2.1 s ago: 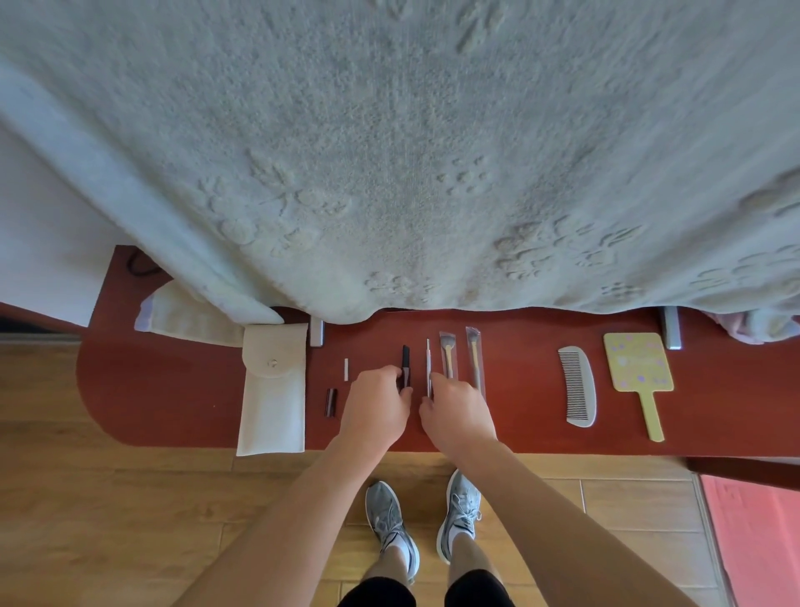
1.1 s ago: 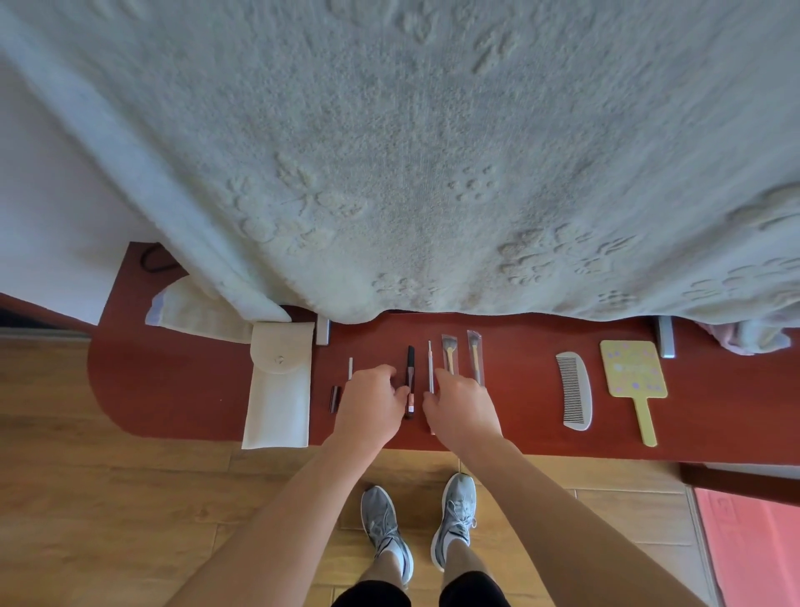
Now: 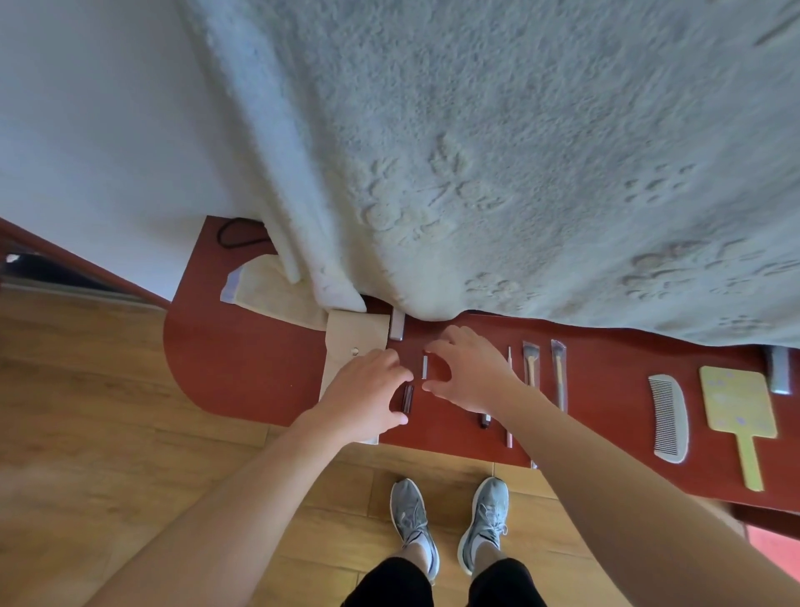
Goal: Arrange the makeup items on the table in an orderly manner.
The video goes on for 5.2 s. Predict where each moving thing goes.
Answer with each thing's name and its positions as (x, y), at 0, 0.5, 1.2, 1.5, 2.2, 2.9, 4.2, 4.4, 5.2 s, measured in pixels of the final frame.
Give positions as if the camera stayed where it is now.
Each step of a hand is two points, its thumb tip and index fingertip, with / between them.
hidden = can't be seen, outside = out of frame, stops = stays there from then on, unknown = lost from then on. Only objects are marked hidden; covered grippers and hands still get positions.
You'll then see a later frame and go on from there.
short dark cap: (408, 399) (413, 400) (466, 419) stops
small white stick: (425, 367) (432, 365) (472, 372) stops
cream brush pouch: (351, 365) (351, 365) (351, 365) (351, 365) (351, 365) (351, 365) (355, 362) (355, 362) (386, 371)
left hand: (412, 412)/(413, 371) (421, 411)/(420, 374) (478, 428)/(474, 390) (481, 431)/(478, 392) (480, 430)/(475, 389) (477, 429)/(473, 384) (389, 393)/(337, 366) (390, 399)/(340, 365) (404, 410)/(367, 375)
right hand: (421, 379)/(423, 343) (431, 376)/(432, 353) (472, 384)/(472, 359) (474, 384)/(473, 358) (473, 384)/(473, 355) (473, 382)/(472, 351) (577, 415)/(586, 368) (570, 416)/(580, 369) (570, 416)/(579, 368)

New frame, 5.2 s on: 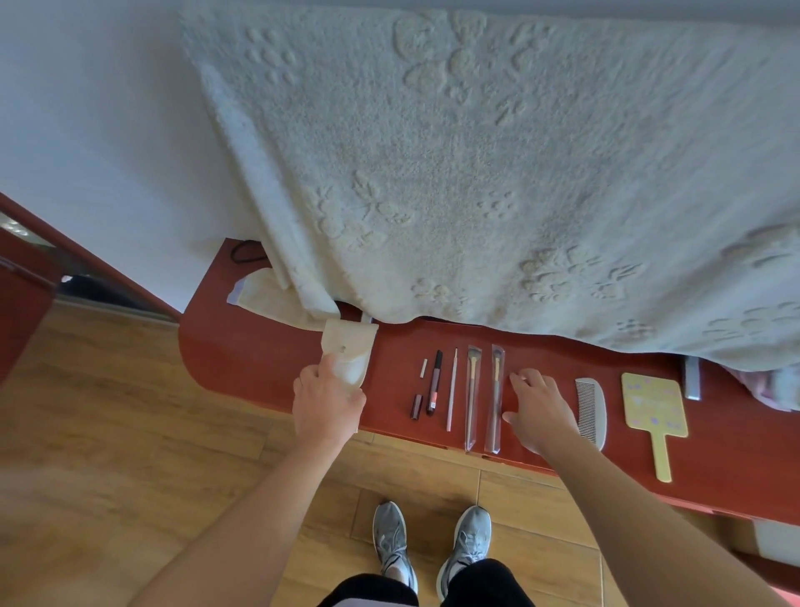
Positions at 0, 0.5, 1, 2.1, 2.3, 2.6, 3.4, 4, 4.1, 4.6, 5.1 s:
cream brush pouch: (346, 358) (391, 362) (394, 360) (395, 362) (394, 362) (394, 360) (395, 372) stops
left hand: (359, 390)/(331, 360) (401, 389)/(376, 358) (407, 383)/(380, 354) (408, 380)/(380, 354) (408, 380)/(380, 354) (408, 379)/(379, 354) (412, 374)/(390, 345) (550, 396)/(523, 348) (575, 403)/(548, 354) (630, 432)/(600, 388) (618, 434)/(596, 394)
right hand: (501, 407)/(512, 367) (500, 406)/(512, 367) (501, 406)/(513, 367) (502, 406)/(513, 365) (502, 406)/(513, 365) (502, 405)/(513, 365) (511, 402)/(526, 363) (624, 422)/(653, 391) (642, 427)/(672, 398) (660, 443)/(679, 415) (662, 447)/(663, 419)

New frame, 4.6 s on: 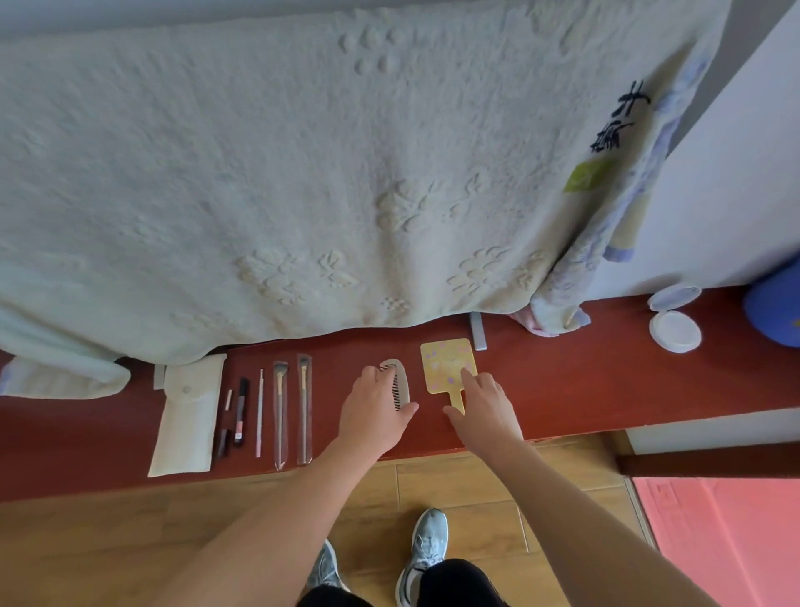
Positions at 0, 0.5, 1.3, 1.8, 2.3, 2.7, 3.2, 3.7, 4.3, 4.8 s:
white comb: (398, 387) (396, 387) (342, 393) (340, 392) (340, 391) (339, 391) (336, 401) stops
yellow hand mirror: (450, 373) (450, 372) (403, 375) (391, 377) (383, 377) stops
left hand: (418, 400)/(392, 366) (416, 403)/(395, 372) (358, 407)/(341, 382) (355, 407)/(337, 381) (355, 407)/(337, 377) (356, 406)/(337, 376) (349, 396)/(333, 369) (323, 362)/(313, 337) (327, 389)/(335, 349) (528, 477)/(525, 412)
right hand: (446, 401)/(463, 368) (454, 403)/(456, 376) (404, 407)/(409, 381) (391, 411)/(397, 383) (384, 411)/(387, 381) (383, 409)/(388, 382) (386, 402)/(392, 372) (383, 370)/(401, 359) (416, 421)/(437, 389) (698, 566)/(704, 524)

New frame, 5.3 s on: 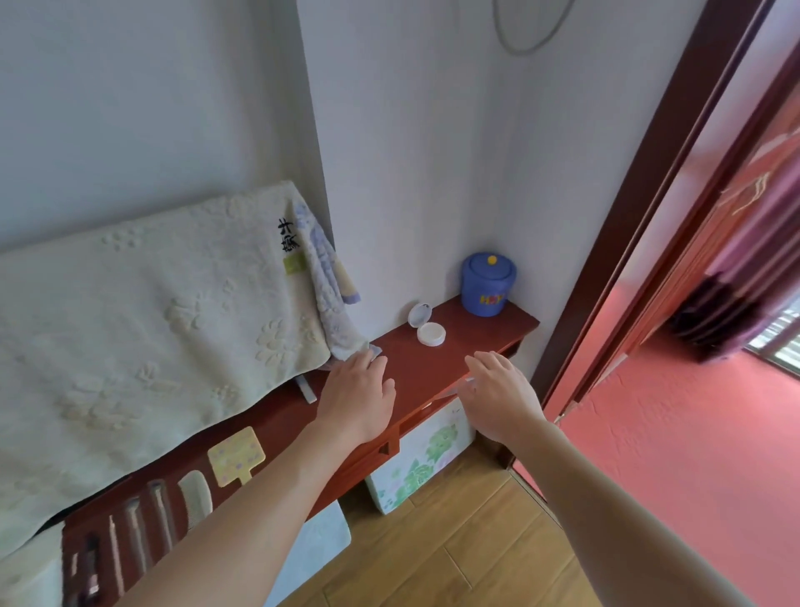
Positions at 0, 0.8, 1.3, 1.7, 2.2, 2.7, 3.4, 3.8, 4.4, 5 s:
white open powder compact: (428, 328) (428, 328) (428, 328) (428, 328) (427, 328) (402, 344) (315, 409) (295, 420) (290, 426) (291, 426)
left hand: (390, 376)/(384, 354) (447, 334)/(429, 328) (428, 341)/(410, 331) (435, 357)/(410, 343) (435, 359)/(409, 342) (408, 387)/(382, 369) (323, 450)/(297, 433) (307, 460)/(279, 443) stops
right hand: (462, 374)/(466, 370) (495, 320)/(490, 313) (454, 322)/(452, 307) (433, 342)/(438, 321) (431, 343)/(434, 326) (408, 361)/(408, 339) (320, 433)/(324, 401) (297, 444)/(305, 411) (291, 449)/(301, 418) (291, 451)/(303, 418)

